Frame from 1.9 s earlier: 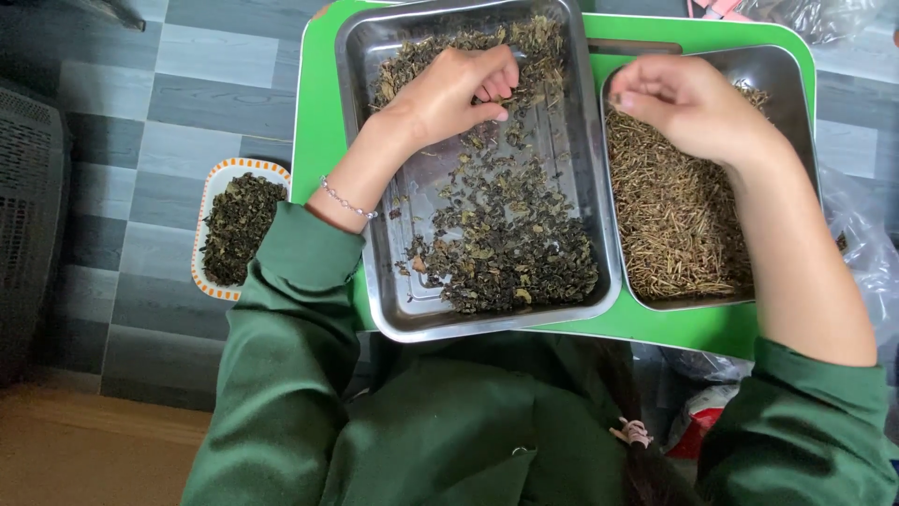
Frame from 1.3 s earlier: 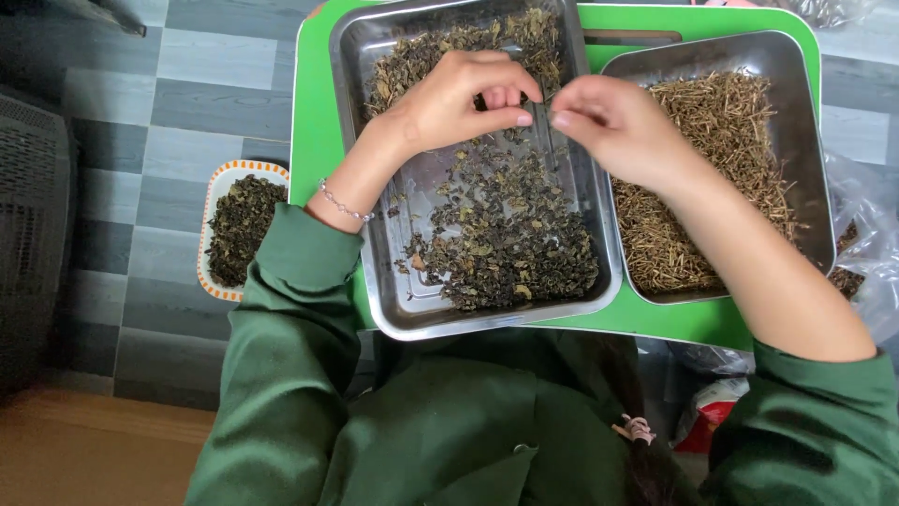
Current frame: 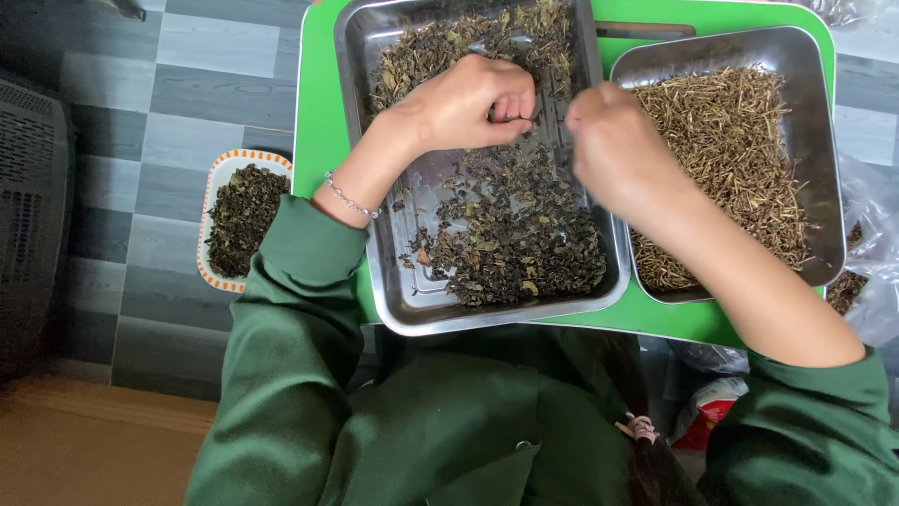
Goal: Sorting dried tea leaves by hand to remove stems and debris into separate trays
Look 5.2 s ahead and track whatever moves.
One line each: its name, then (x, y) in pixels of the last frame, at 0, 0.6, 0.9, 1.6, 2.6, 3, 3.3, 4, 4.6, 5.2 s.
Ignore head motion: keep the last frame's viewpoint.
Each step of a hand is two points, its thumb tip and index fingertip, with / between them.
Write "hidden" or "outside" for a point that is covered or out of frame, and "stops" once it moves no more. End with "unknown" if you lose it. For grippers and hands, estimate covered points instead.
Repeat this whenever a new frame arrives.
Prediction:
left hand: (515, 125)/(517, 120) (511, 151)/(533, 118) (517, 147)/(542, 107) (499, 97)/(500, 87) (474, 106)/(469, 93) (480, 84)/(479, 80) (465, 110)/(477, 95) (463, 112)/(479, 108) (463, 104)/(478, 106) (464, 111)/(476, 112)
right hand: (605, 130)/(583, 130) (665, 135)/(667, 117) (563, 128)/(560, 112) (557, 146)/(543, 125) (510, 113)/(501, 113) (518, 125)/(519, 118) (505, 130)/(489, 124) (507, 121)/(500, 116) (499, 120)/(501, 121) (506, 113)/(504, 114)

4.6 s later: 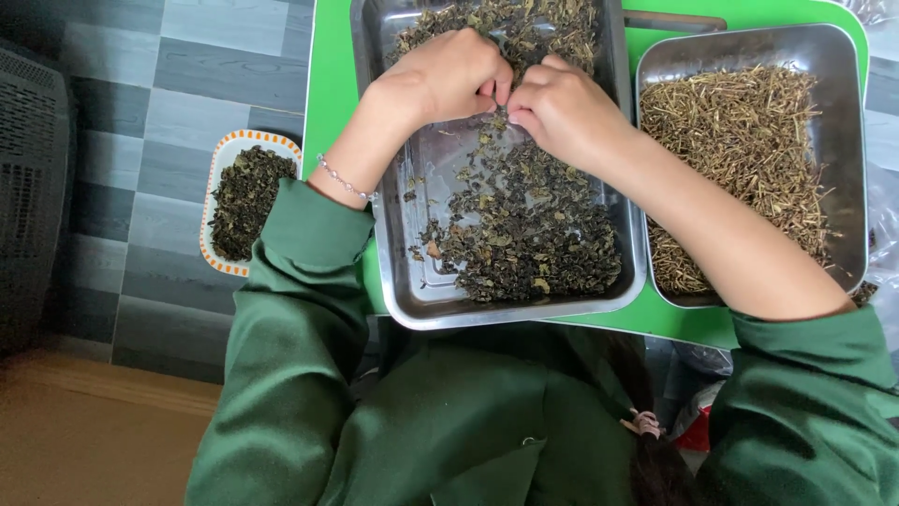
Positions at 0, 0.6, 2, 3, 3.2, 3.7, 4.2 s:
dried tea leaf with stem: hidden hidden (518, 85) (704, 151) (715, 168) (697, 149) hidden
left hand: (481, 95)/(497, 98) (482, 103)/(494, 105) (484, 82)/(486, 79) (496, 88)/(505, 76) (557, 114)/(565, 109) (666, 150)/(691, 146) (607, 125)/(631, 116)
right hand: (518, 114)/(519, 114) (525, 107)/(523, 108) (546, 67)/(541, 75) (720, 135)/(711, 135) (729, 161)/(721, 158) (718, 153)/(713, 141) (786, 168)/(769, 181)

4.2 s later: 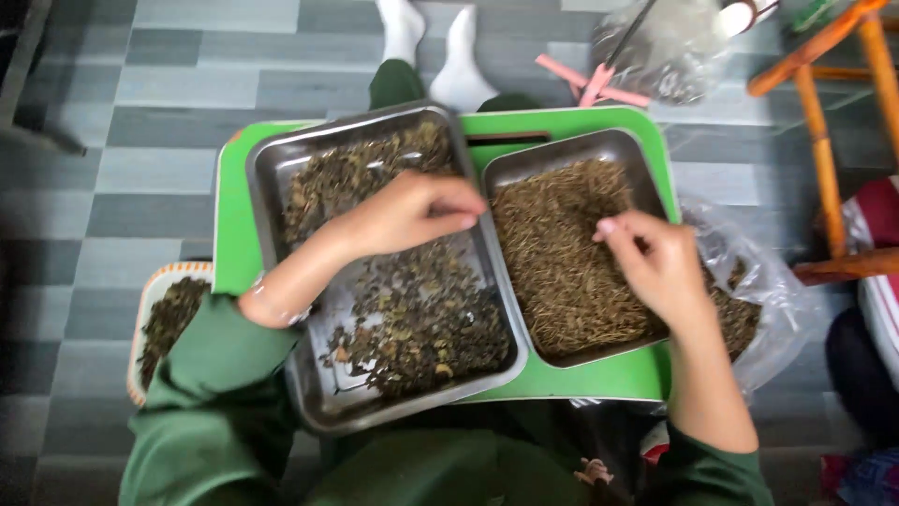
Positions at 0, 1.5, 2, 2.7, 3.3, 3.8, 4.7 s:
left hand: (465, 223)/(481, 213) (363, 163)/(372, 159) (372, 174)/(381, 167) (382, 208)/(392, 201) (373, 208)/(377, 209) (386, 210)/(390, 205) (354, 155)/(377, 142)
right hand: (606, 228)/(601, 239) (522, 407)/(520, 401) (533, 411)/(529, 401) (514, 385)/(506, 369) (521, 403)/(504, 378) (489, 187)/(490, 190) (473, 182)/(470, 177)

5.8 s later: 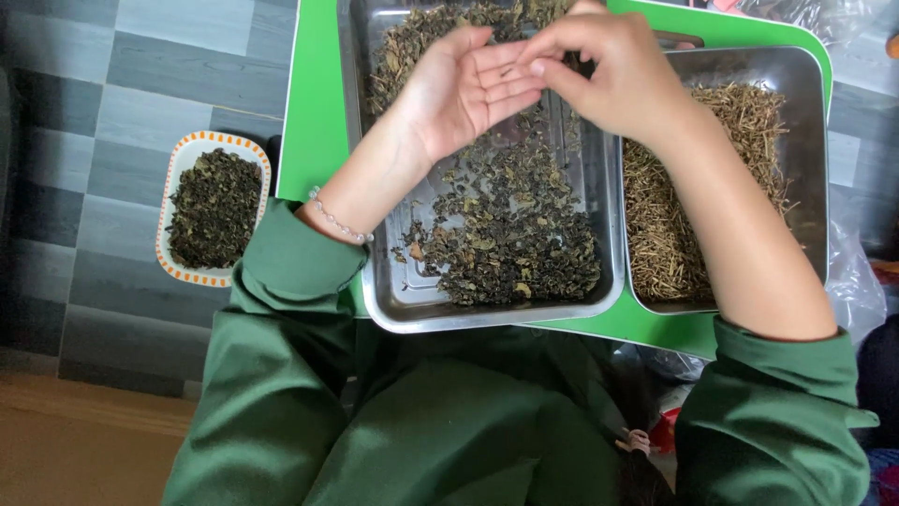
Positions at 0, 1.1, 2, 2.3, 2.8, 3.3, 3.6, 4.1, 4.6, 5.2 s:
small bunch of thin tea stems: (506, 73) (492, 60) (528, 97) (523, 87) (512, 95) (501, 101) (513, 103) stops
left hand: (483, 30)/(536, 49) (470, 26)/(522, 28) (507, 56)/(560, 75) (501, 49)/(556, 62) (489, 40)/(495, 66) (490, 45)/(540, 60) (499, 48)/(548, 71) (503, 54)/(540, 67) (511, 47)/(545, 67) (491, 46)/(540, 70)
right hand: (539, 70)/(527, 60) (590, 82)/(582, 81) (561, 88)/(553, 64) (593, 52)/(582, 35) (580, 119)/(581, 101) (583, 111)/(585, 101) (550, 77)/(532, 67) (592, 95)/(588, 90) (574, 103)/(583, 88) (535, 79)/(537, 86)

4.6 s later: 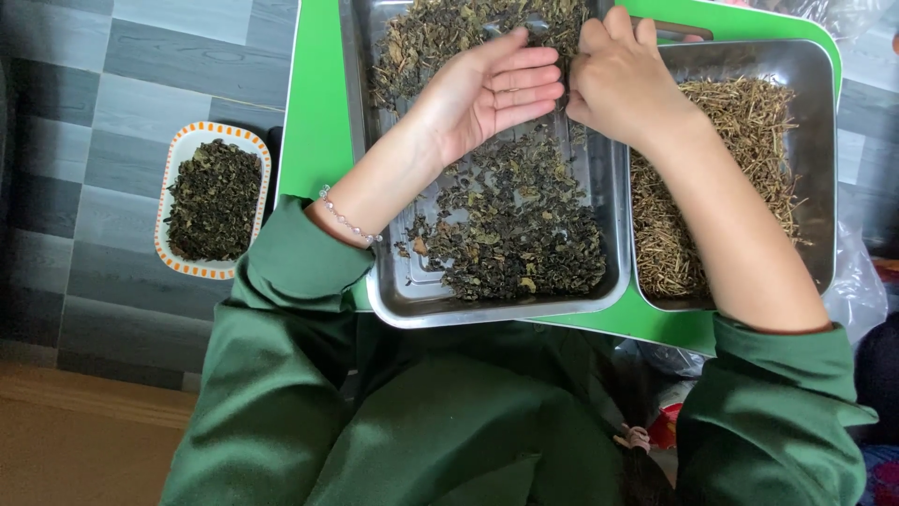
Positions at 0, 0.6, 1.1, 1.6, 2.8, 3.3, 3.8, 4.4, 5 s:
small bunch of thin tea stems: (510, 94) (515, 89) (493, 63) (477, 70) (476, 67) (482, 79) (492, 81) (503, 80) (520, 80)
left hand: (517, 36)/(551, 57) (495, 34)/(546, 60) (470, 14)/(522, 13) (460, 19)/(511, 12) (458, 27)/(501, 18) (464, 29)/(509, 29) (475, 35)/(518, 40) (486, 30)/(538, 50) (487, 22)/(555, 49)
right hand: (579, 95)/(588, 80) (541, 69)/(542, 77) (577, 75)/(566, 56) (548, 108)/(538, 97) (543, 102)/(541, 98) (580, 71)/(582, 68) (565, 64)/(572, 59) (540, 55)/(527, 47) (566, 70)/(559, 60)

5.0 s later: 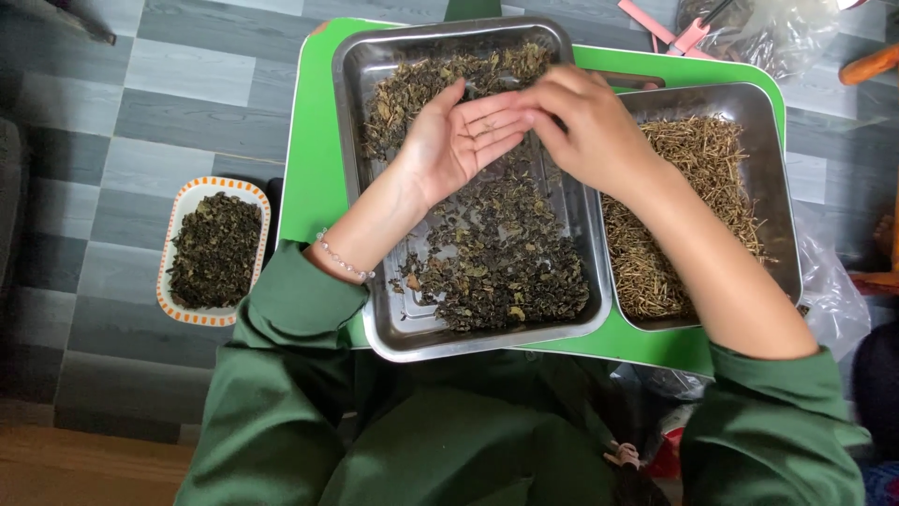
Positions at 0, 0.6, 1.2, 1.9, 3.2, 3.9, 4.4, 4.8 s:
left hand: (455, 78)/(517, 97) (665, 108)/(677, 132) (772, 114)/(762, 140) (573, 50)/(589, 50) (449, 147)/(460, 130) (452, 139)/(461, 135) (473, 142)/(470, 137) (492, 153)/(486, 151)
right hand: (528, 115)/(520, 107) (654, 273)/(650, 258) (655, 279)/(656, 250) unknown

